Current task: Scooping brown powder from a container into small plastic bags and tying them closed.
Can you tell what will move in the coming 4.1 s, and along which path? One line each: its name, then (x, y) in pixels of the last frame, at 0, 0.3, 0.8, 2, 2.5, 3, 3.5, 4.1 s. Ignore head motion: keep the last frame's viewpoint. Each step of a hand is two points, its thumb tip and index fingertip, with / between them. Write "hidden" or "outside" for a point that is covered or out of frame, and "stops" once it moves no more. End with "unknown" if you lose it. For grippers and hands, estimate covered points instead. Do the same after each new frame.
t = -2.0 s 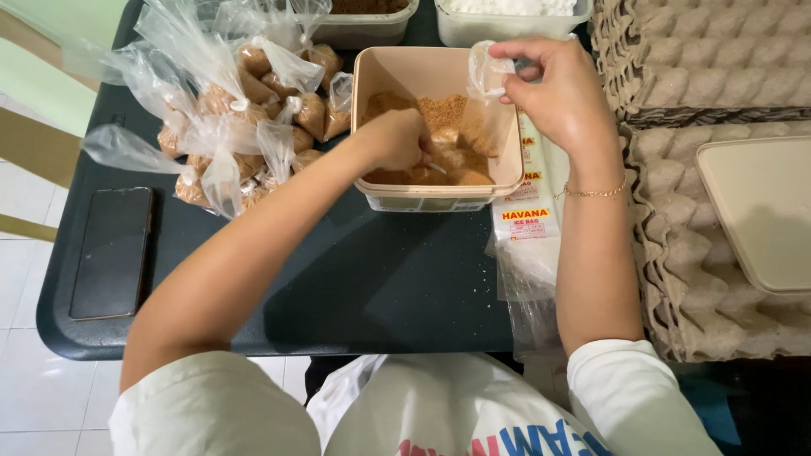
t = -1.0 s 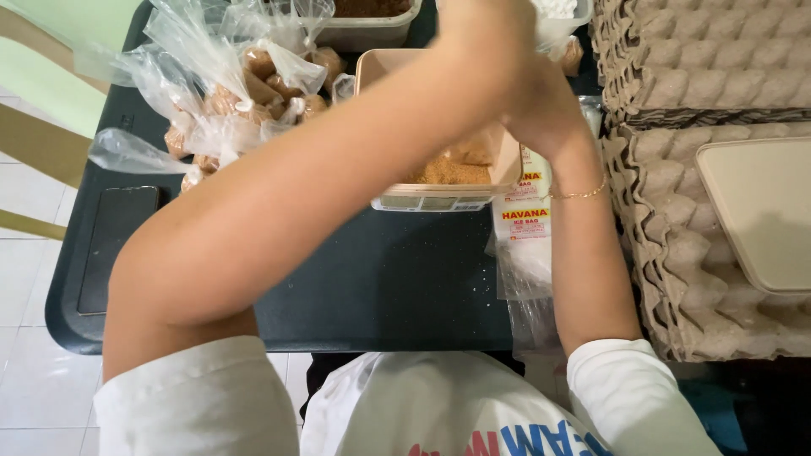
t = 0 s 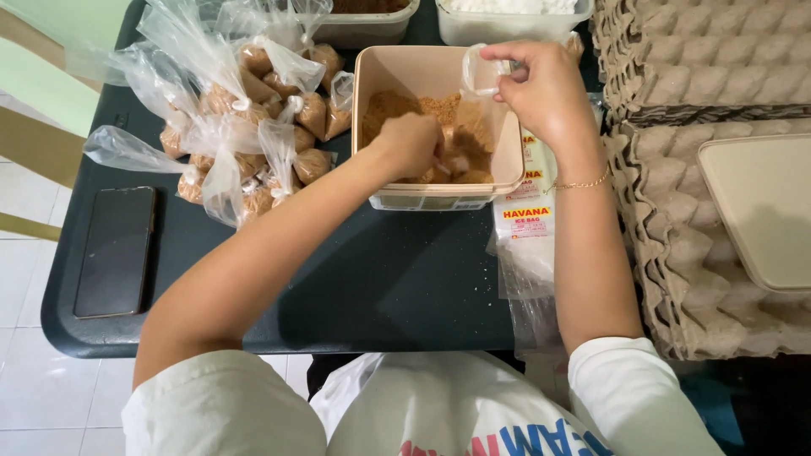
metal spoon: (441, 166) (448, 161) (450, 75) (414, 101) (403, 98) (350, 61) stops
small clear plastic bag: (476, 101) (475, 105) (469, 116) (468, 119) (481, 110) (477, 109) (476, 105) (474, 114)
left hand: (417, 152)/(431, 162) (413, 140)/(428, 150) (401, 35)/(411, 32) (383, 77)/(387, 88) (384, 72)/(383, 70) (453, 78)/(456, 79) (470, 97)/(464, 88) (455, 65)/(444, 72)
right hand: (505, 82)/(481, 53) (505, 89)/(477, 65) (498, 93)/(473, 65) (524, 91)/(483, 78) (521, 90)/(488, 76) (524, 92)/(490, 79) (498, 66)/(498, 71) (537, 26)/(530, 52)

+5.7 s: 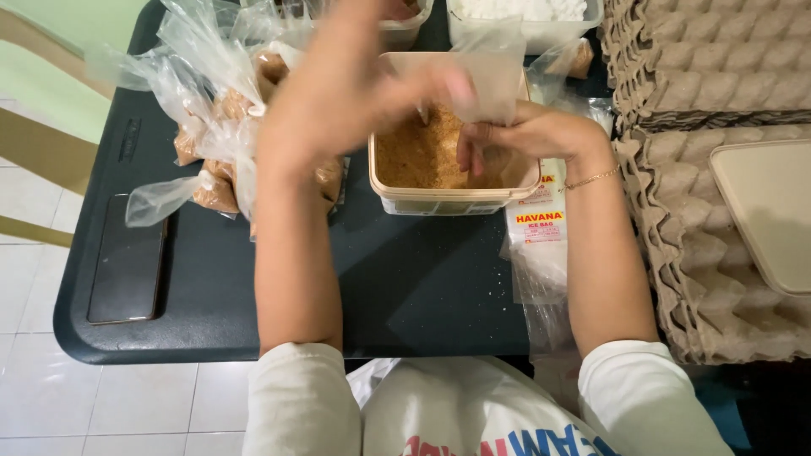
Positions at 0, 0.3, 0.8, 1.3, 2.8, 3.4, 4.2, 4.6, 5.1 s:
small clear plastic bag: (488, 101) (480, 107) (503, 138) (533, 89) (508, 51) (513, 79) (524, 68) (506, 95) (478, 94)
left hand: (486, 119)/outside (486, 10)/(473, 9) (516, 84)/(541, 44) (489, 62)/(466, 74) (525, 51)/(505, 51) (503, 60)/(493, 54) (524, 46)/(523, 48) (516, 46)/(518, 45) (499, 16)/(479, 35)
right hand: (464, 131)/(466, 168) (463, 158)/(461, 165) (493, 117)/(495, 142) (535, 63)/(528, 58) (534, 30)/(528, 17) (516, 68)/(512, 61) (540, 29)/(537, 34) (506, 41)/(518, 23) (481, 81)/(478, 78)

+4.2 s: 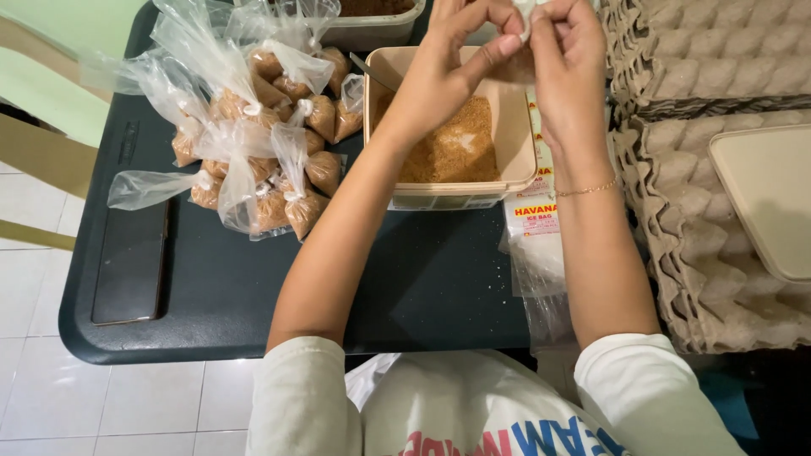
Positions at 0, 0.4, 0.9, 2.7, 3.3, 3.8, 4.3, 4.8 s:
small clear plastic bag: (513, 57) (495, 85) (468, 85) (233, 94) (240, 103) stops
small clear plastic bag: hidden hidden hidden hidden hidden (597, 139) (610, 146) (560, 66)
left hand: (515, 36)/(513, 38) (506, 36)/(508, 34) (488, 5)/(469, 25) (245, 104)/(256, 101) (592, 212)/(594, 203) (618, 164)/(614, 157) (585, 96)/(584, 104) (529, 27)/(525, 54)
right hand: (532, 19)/(529, 23) (498, 32)/(509, 13) (473, 72)/(471, 70) outside outside outside (596, 133)/(600, 117) (587, 67)/(592, 39)

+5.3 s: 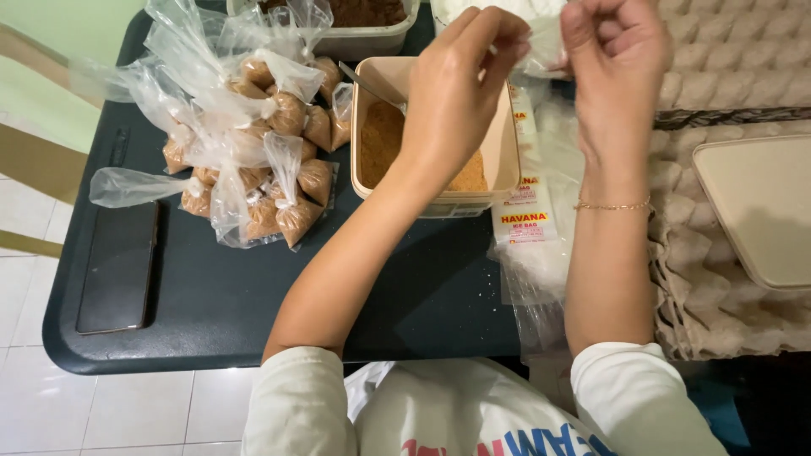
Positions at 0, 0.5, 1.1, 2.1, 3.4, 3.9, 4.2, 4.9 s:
metal spoon: (379, 94) (379, 94) (379, 94) (379, 94) (379, 94) (379, 94) (411, 111) hidden
small clear plastic bag: (542, 44) (520, 53) (534, 49) (512, 64) (520, 13) (500, 33) (510, 47) (528, 40)
left hand: (522, 44)/(517, 46) (508, 47)/(521, 31) (524, 50)/(527, 38) (483, 67)/(474, 66) (503, 40)/(499, 52) (470, 53)/(487, 44) (409, 62)/(417, 63) (408, 104)/(427, 109)
right hand: (568, 4)/(574, 21) (535, 52)/(537, 7) (547, 42)/(574, 11) (524, 55)/(558, 6) (531, 41)/(520, 22) (515, 55)/(502, 36) (541, 56)/(525, 37) (576, 49)/(552, 34)

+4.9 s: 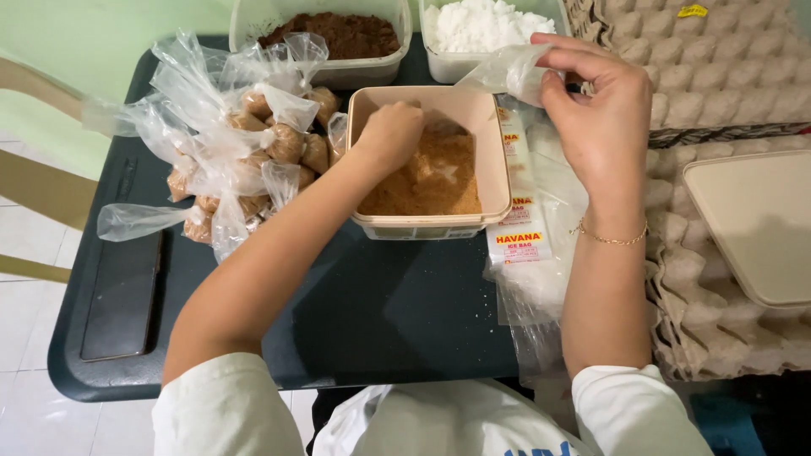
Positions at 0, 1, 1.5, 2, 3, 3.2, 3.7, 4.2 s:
metal spoon: hidden (422, 169) (433, 134) (438, 128) (435, 205) (445, 190) (442, 120) (451, 119)
small clear plastic bag: (507, 72) (467, 120) (459, 145) (434, 134) (465, 137) (466, 138) (455, 151) (445, 127)
left hand: (401, 129)/(421, 133) (364, 147)/(410, 159) (389, 106)/(401, 108) (459, 108)/(454, 132) (406, 190)/(430, 206) (398, 169)/(423, 182) (392, 87)/(404, 92) (457, 90)/(461, 128)
right hand: (553, 79)/(530, 66) (481, 125)/(468, 111) (462, 141)/(451, 118) (472, 131)/(491, 145) (490, 125)/(479, 101) (490, 123)/(479, 102) (480, 137)/(464, 112) (470, 132)/(465, 137)

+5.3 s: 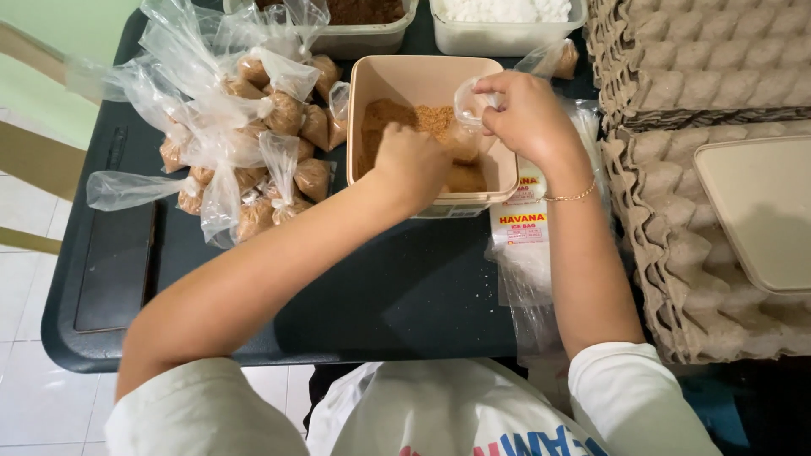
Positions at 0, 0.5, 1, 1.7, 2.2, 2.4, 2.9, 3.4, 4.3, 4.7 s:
metal spoon: hidden (417, 158) (452, 97) (437, 149) (427, 180) (443, 169) (450, 92) (468, 88) (346, 63) (346, 63)
small clear plastic bag: (466, 124) (469, 122) (461, 133) (473, 119) (469, 121) (469, 121) (464, 129) (456, 98) (469, 119) (478, 114)
left hand: (433, 172)/(430, 166) (381, 135)/(413, 150) (423, 67)/(427, 61) (418, 112)/(414, 94) (409, 162)/(430, 183) (412, 154)/(422, 166) (396, 56)/(417, 55) (488, 63)/(481, 98) (464, 88)/(484, 76) (469, 44)/(467, 54)
right hand: (489, 112)/(474, 89) (490, 111)/(478, 91) (487, 121)/(468, 93) (501, 107)/(481, 83) (497, 106)/(476, 89) (496, 106)/(476, 88) (490, 116)/(473, 89) (493, 109)/(475, 91) (524, 94)/(496, 66) (530, 96)/(518, 81)

